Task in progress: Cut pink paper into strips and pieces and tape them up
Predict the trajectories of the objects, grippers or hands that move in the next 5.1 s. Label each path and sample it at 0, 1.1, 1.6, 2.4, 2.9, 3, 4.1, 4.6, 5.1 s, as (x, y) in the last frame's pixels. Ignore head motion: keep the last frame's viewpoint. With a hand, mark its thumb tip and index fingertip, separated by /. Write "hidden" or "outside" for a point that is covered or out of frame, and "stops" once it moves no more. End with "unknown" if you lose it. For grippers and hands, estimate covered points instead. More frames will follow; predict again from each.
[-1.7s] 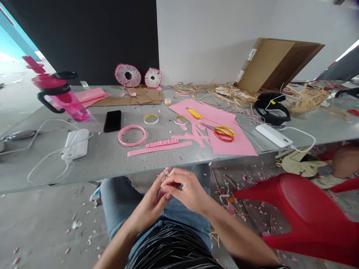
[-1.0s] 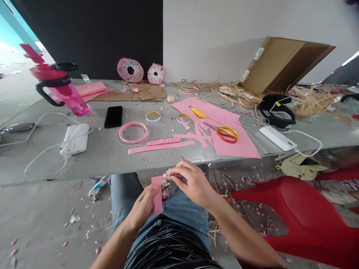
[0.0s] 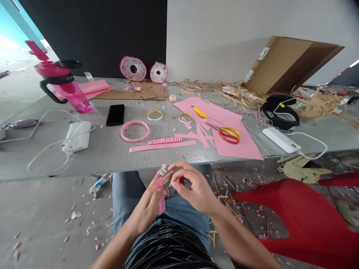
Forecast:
short pink paper strip: (160, 196) (165, 186) (165, 185) (165, 184) (164, 181) (162, 182) (161, 131) (156, 124) (156, 124)
left hand: (162, 185)/(170, 173) (166, 183)/(166, 184) (164, 181)/(165, 187) (164, 182)/(166, 189) (162, 183)/(163, 187) (161, 183)/(162, 185) (137, 173)/(140, 169) (133, 178)/(135, 173) (145, 187)/(147, 181)
right hand: (174, 184)/(173, 188) (168, 181)/(167, 184) (168, 180)/(167, 183) (167, 180)/(167, 181) (165, 183)/(166, 184) (165, 184)/(167, 179) (168, 121)/(167, 127) (180, 112)/(176, 114) (199, 133)/(202, 136)

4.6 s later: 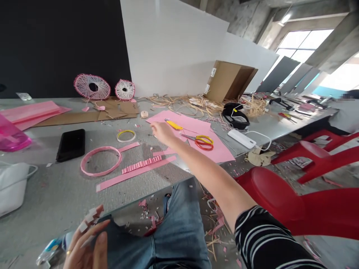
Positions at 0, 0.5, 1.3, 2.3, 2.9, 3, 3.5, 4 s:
short pink paper strip: hidden (183, 153) (183, 145) (141, 243) (148, 252) (148, 252) (148, 257) (150, 249)
left hand: (106, 235)/(108, 225) (125, 242)/(127, 229) (122, 241)/(125, 229) (135, 225)/(148, 201) (144, 232)/(150, 216) (144, 233)/(150, 217) (146, 230)/(160, 215) (146, 232)/(146, 202)
right hand: (156, 131)/(152, 134) (179, 149)/(182, 151) (184, 136)/(182, 138) (159, 251)/(153, 252) (150, 225)/(146, 228) (150, 225)/(147, 229) (158, 228)/(154, 236) (156, 240)/(160, 244)

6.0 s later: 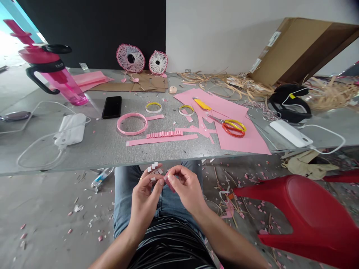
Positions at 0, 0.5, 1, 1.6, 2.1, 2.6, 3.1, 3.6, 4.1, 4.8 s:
short pink paper strip: (168, 182) (166, 181) (165, 181) (165, 181) (164, 182) (163, 186) (158, 115) (156, 122) stops
left hand: (164, 178)/(166, 179) (163, 180)/(167, 179) (161, 179)/(165, 182) (160, 180)/(165, 182) (160, 180)/(163, 183) (158, 183)/(163, 185) (133, 177)/(137, 171) (137, 177)/(139, 171) (138, 180)/(139, 173) (141, 175)/(142, 169)
right hand: (169, 175)/(169, 178) (168, 175)/(169, 179) (167, 175)/(168, 180) (167, 177)/(168, 179) (166, 180)/(167, 178) (165, 183)/(165, 190) (167, 108)/(165, 114) (170, 107)/(166, 106) (204, 132)/(204, 132) (206, 127)/(206, 135)

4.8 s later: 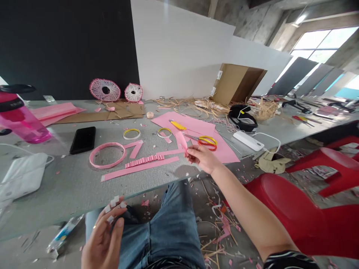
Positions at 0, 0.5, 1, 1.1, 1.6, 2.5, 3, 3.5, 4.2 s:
short pink paper strip: (182, 142) (144, 221) (146, 234) (148, 237) (151, 236) (142, 220) (142, 220) (138, 222) (131, 226)
left hand: (122, 218)/(124, 209) (140, 208)/(147, 190) (138, 210)/(150, 197) (140, 213)/(149, 198) (146, 213)/(158, 201) (140, 215)/(149, 191) (141, 215)/(149, 191) (141, 219)/(147, 195) (124, 215)/(130, 198)
right hand: (184, 150)/(186, 156) (150, 231)/(152, 234) (156, 204)/(149, 204) (152, 206)/(146, 207) (155, 210)/(153, 219) (145, 215)/(146, 219) (145, 214)/(146, 217) (140, 219)/(145, 214) (134, 220)/(134, 228)

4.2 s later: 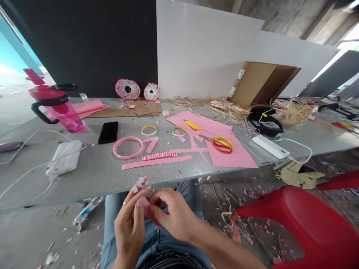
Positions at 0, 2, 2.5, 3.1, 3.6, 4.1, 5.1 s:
short pink paper strip: (148, 208) (155, 144) stops
long pink paper strip: (189, 150) (203, 122) (219, 126) (188, 185) (164, 235) (168, 241) (167, 233)
right hand: (150, 205)/(151, 212) (203, 119)/(202, 122) (232, 108)/(232, 111) (187, 172)/(185, 177) (155, 218)/(159, 222) (170, 189)/(167, 193) (178, 189)/(177, 195)

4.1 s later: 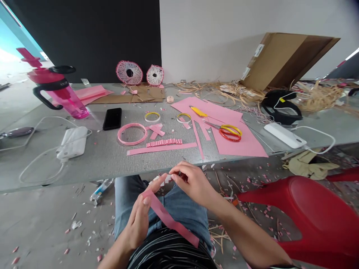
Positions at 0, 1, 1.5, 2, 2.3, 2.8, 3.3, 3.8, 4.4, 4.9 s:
long pink paper strip: (170, 221) (170, 214) (156, 192) (158, 193) (158, 195) (157, 195) (157, 195) (156, 193) (159, 167) (159, 171)
red and yellow scissors: (225, 131) (225, 131) (225, 131) (225, 131) (225, 131) (225, 131) (225, 131) (225, 131) (225, 131) (232, 121)
left hand: (147, 194)/(161, 178) (148, 181)/(161, 169) (156, 188)/(163, 169) (157, 189)/(162, 170) (159, 191)/(161, 169) (158, 193)/(159, 170) (156, 188)/(159, 189) (146, 188)/(151, 191) (126, 173)/(126, 178) (124, 168)/(125, 174)
right hand: (173, 175)/(169, 178) (181, 175)/(180, 180) (159, 187)/(157, 192) (158, 188)/(160, 193) (158, 190)/(160, 194) (155, 193)/(157, 190) (155, 190)/(158, 198) (156, 195)/(158, 199) (213, 134)/(209, 134) (228, 123)/(230, 124)

